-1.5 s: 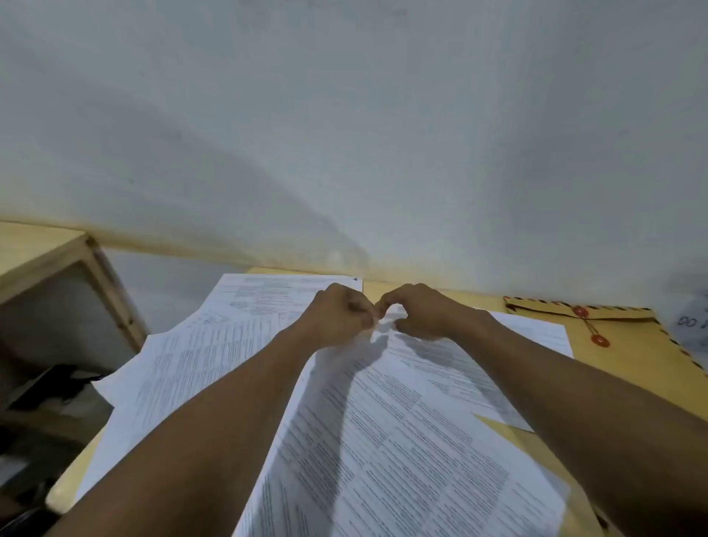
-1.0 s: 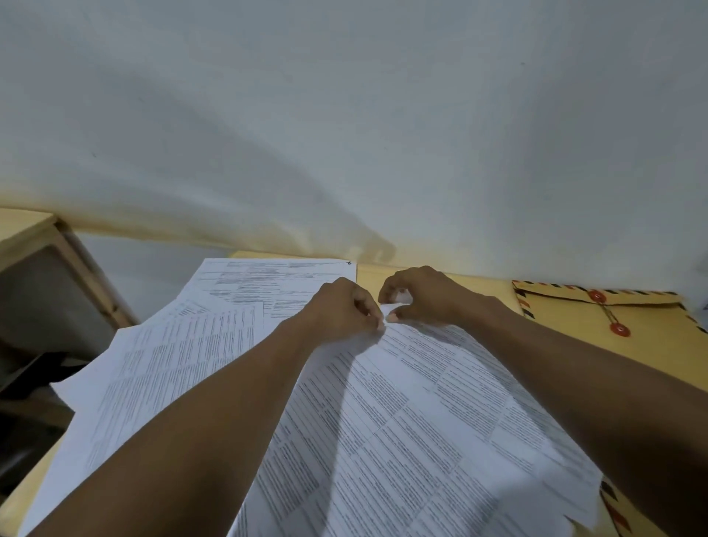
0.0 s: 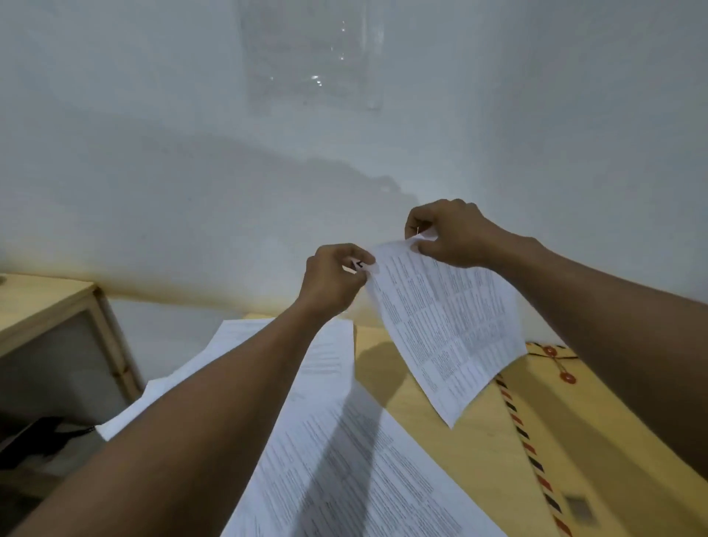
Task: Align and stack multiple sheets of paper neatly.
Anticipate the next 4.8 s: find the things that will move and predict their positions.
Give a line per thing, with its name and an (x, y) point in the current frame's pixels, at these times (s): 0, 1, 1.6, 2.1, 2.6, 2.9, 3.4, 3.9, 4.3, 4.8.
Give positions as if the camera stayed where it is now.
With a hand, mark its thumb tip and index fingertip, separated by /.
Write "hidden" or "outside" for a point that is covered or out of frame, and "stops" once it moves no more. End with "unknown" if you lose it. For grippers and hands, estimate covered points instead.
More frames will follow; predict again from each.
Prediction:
printed sheet numbered 1: (448, 319) outside outside outside (281, 486) (300, 485) (304, 490) (307, 492) stops
printed sheet numbered 2: (360, 482) (360, 482) outside outside (345, 426) (338, 458) (339, 460) hidden hidden hidden
left hand: (362, 274)/(373, 264) (236, 381)/(239, 369) (220, 452)/(224, 441) (234, 439)/(237, 427) (285, 353)/(291, 349) (306, 349)/(312, 344) (308, 353)/(311, 345) (322, 354)/(312, 347) (320, 351)/(311, 352) (316, 356)/(310, 354)
right hand: (411, 243)/(411, 240) (306, 378)/(311, 369) (302, 439)/(293, 413) (307, 407)/(307, 398) (361, 355)/(368, 356) (371, 350)/(377, 369) (367, 359)/(368, 371) (361, 347)/(358, 363) stops

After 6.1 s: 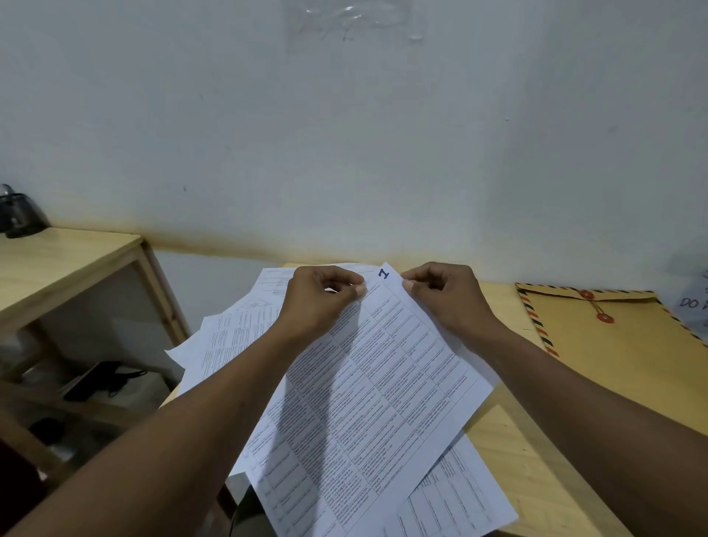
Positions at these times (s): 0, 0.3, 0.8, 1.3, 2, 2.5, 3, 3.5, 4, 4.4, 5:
printed sheet numbered 1: (360, 407) (357, 408) (343, 409) (200, 463) (225, 504) (247, 485) (258, 482) (308, 421) (330, 409) stops
printed sheet numbered 3: (451, 487) (451, 487) (451, 487) (451, 487) (390, 462) (400, 458) (400, 446) (363, 369) hidden hidden hidden
left hand: (364, 285)/(363, 284) (361, 288)/(360, 285) (348, 291)/(348, 281) (216, 327)/(222, 313) (238, 379)/(242, 366) (260, 364)/(264, 350) (266, 364)/(268, 350) (299, 301)/(300, 291) (328, 293)/(330, 284) stops
right hand: (406, 281)/(401, 280) (403, 284)/(398, 282) (388, 284)/(383, 281) (337, 300)/(332, 304) (318, 370)/(316, 343) (322, 367)/(318, 331) (326, 367)/(318, 330) (362, 304)/(364, 290) (384, 296)/(364, 300) (382, 296)/(354, 296) (375, 288)/(357, 282)

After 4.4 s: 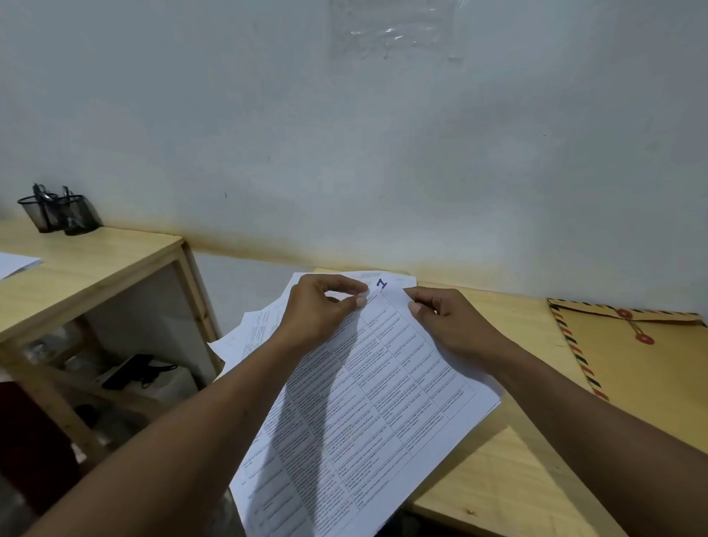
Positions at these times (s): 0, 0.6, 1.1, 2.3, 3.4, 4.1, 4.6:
printed sheet numbered 1: (360, 415) (357, 413) (355, 413) (353, 414) (291, 448) (242, 461) (244, 469)
printed sheet numbered 4: (257, 329) (257, 329) (257, 329) (257, 329) (257, 329) (294, 370) (317, 358)
left hand: (366, 296)/(365, 287) (364, 298)/(364, 287) (365, 294)/(365, 285) (361, 294)/(361, 288) (294, 330)/(295, 322) (230, 387)/(235, 376) (242, 377)/(246, 367)
right hand: (414, 304)/(387, 303) (407, 295)/(390, 289) (406, 292)/(392, 285) (401, 293)/(395, 284) (367, 311)/(356, 307) (326, 389)/(329, 365) (345, 389)/(364, 378)

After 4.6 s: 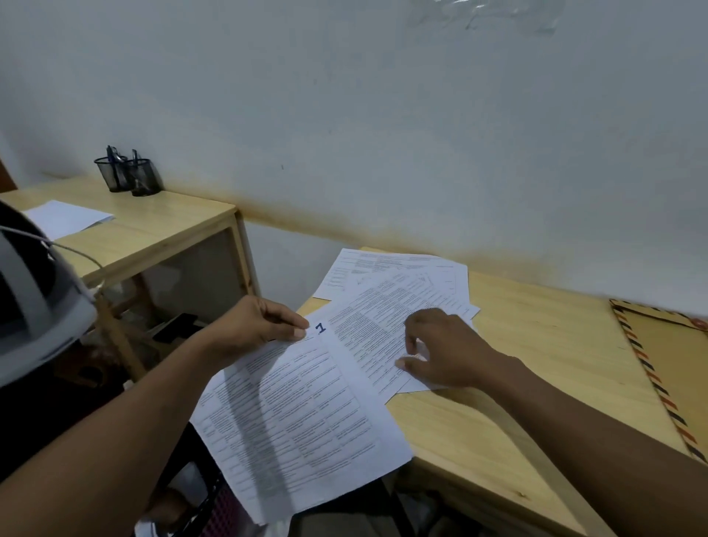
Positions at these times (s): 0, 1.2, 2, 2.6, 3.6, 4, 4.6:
printed sheet numbered 1: (299, 421) (319, 392) (391, 354) (411, 375) (415, 384) stops
printed sheet numbered 4: (376, 327) (411, 343) (440, 278) (512, 370) (479, 318) hidden hidden
left hand: (300, 337)/(304, 329) (322, 308)/(324, 300) (372, 246)/(370, 242) (404, 271)/(402, 264) (412, 273)/(413, 268) (410, 273)/(411, 270) (416, 272)/(420, 270)
right hand: (396, 362)/(415, 354) (361, 318)/(365, 292) (467, 226)/(456, 227) (482, 282)/(485, 272) (459, 267)/(454, 262) (462, 270)/(461, 283) (456, 270)/(455, 263)

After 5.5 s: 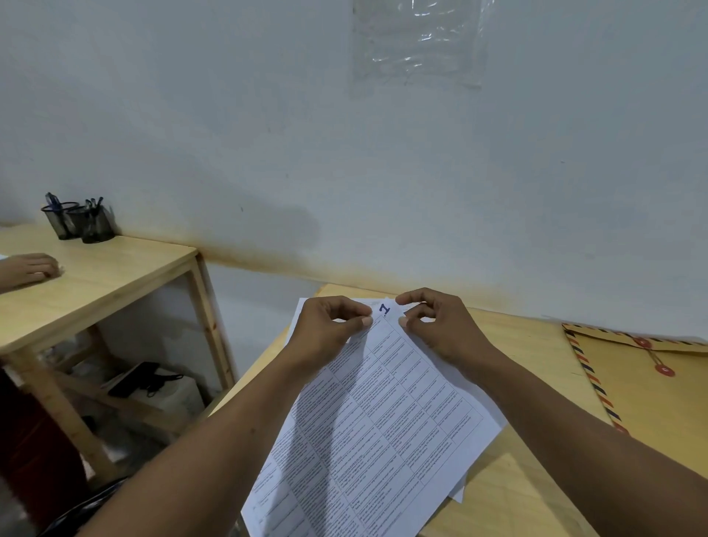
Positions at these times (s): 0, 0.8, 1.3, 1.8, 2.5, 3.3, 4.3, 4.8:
printed sheet numbered 1: (367, 437) (367, 440) (368, 436) (363, 439) (320, 484) (308, 480) (307, 486) (356, 444)
printed sheet numbered 5: (459, 490) (459, 490) (459, 490) (459, 490) (459, 490) (454, 427) (447, 497) (423, 380)
left hand: (370, 318)/(370, 315) (368, 324)/(374, 311) (371, 318)/(374, 311) (370, 321)/(367, 316) (312, 366)/(313, 355) (310, 369)/(313, 357) (317, 371)/(322, 360) (358, 319)/(361, 310)
right hand: (403, 316)/(396, 306) (398, 317)/(395, 306) (402, 309)/(398, 305) (404, 320)/(395, 312) (386, 371)/(371, 364) (388, 415)/(380, 369) (376, 410)/(376, 381) (411, 324)/(431, 326)

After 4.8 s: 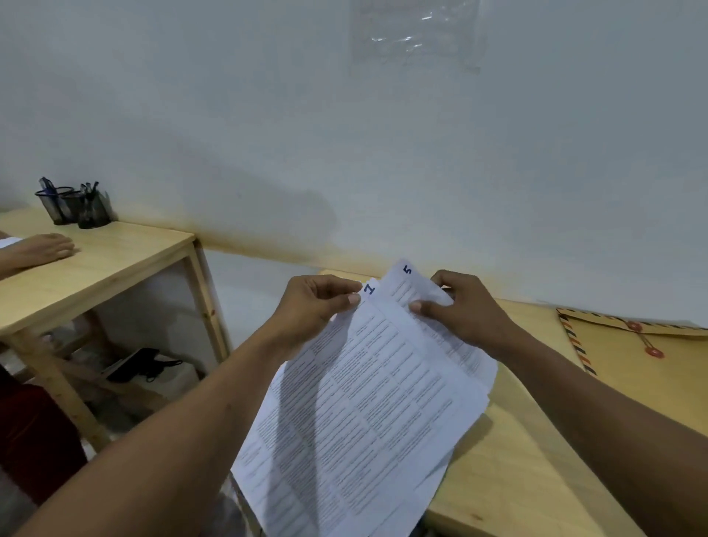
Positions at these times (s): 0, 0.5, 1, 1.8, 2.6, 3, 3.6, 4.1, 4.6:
printed sheet numbered 1: (354, 419) (375, 415) (377, 418) (375, 418) (344, 426) (337, 425) (351, 424) (357, 412) (370, 400)
printed sheet numbered 5: (420, 354) (406, 368) hidden hidden hidden hidden hidden hidden hidden
printed sheet with small corner mark: (358, 303) (358, 303) (358, 303) (358, 303) (358, 303) (379, 312) (401, 319) (402, 307) (409, 314)
left hand: (357, 299)/(360, 290) (376, 294)/(380, 288) (380, 296)/(381, 290) (379, 297)/(379, 288) (352, 313)/(352, 307) (348, 313)/(349, 307) (363, 312)/(364, 304) (367, 301)/(369, 295) (372, 294)/(375, 288)
right hand: (410, 304)/(429, 306) (412, 307)/(413, 325) (412, 309)/(409, 326) (412, 298)/(407, 295) (394, 303)/(391, 314) (409, 340)/(403, 347) (426, 349)/(433, 337) (420, 307)/(420, 294) (430, 323)/(428, 327)

